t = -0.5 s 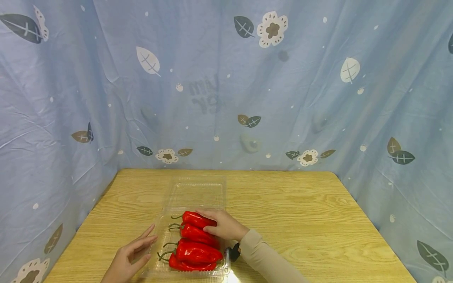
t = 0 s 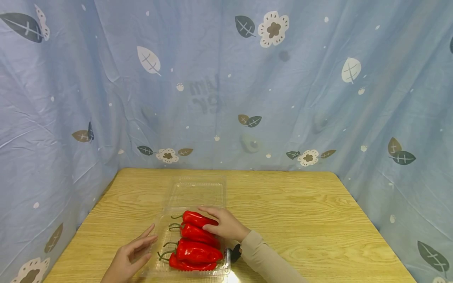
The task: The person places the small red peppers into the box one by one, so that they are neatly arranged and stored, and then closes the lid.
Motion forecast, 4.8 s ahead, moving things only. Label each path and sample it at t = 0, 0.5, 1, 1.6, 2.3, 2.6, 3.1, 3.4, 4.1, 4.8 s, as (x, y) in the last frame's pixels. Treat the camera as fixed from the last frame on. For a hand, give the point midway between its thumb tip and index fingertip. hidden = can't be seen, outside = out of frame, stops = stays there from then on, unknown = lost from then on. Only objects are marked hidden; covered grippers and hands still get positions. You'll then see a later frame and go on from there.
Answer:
clear plastic hinged box lid: (197, 194) (197, 194) (197, 194) (197, 194) (198, 194) (198, 193) (199, 190) (197, 186) (195, 182) (195, 181)
right hand: (199, 218) (208, 211) (224, 196) (229, 193) (228, 194) (227, 194) (228, 191) stops

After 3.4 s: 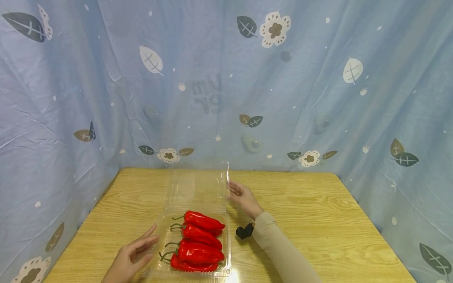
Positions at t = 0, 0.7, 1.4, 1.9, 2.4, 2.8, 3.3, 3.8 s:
clear plastic hinged box lid: (198, 186) (196, 181) (195, 181) (194, 185) (192, 192) (189, 204) (187, 224) (190, 236)
left hand: (155, 246) (155, 246) (156, 246) (155, 245) (156, 246) (155, 246) (151, 239) (147, 233)
right hand: (229, 189) (227, 187) (228, 190) (229, 196) (230, 205) (233, 215) (233, 224) (229, 236)

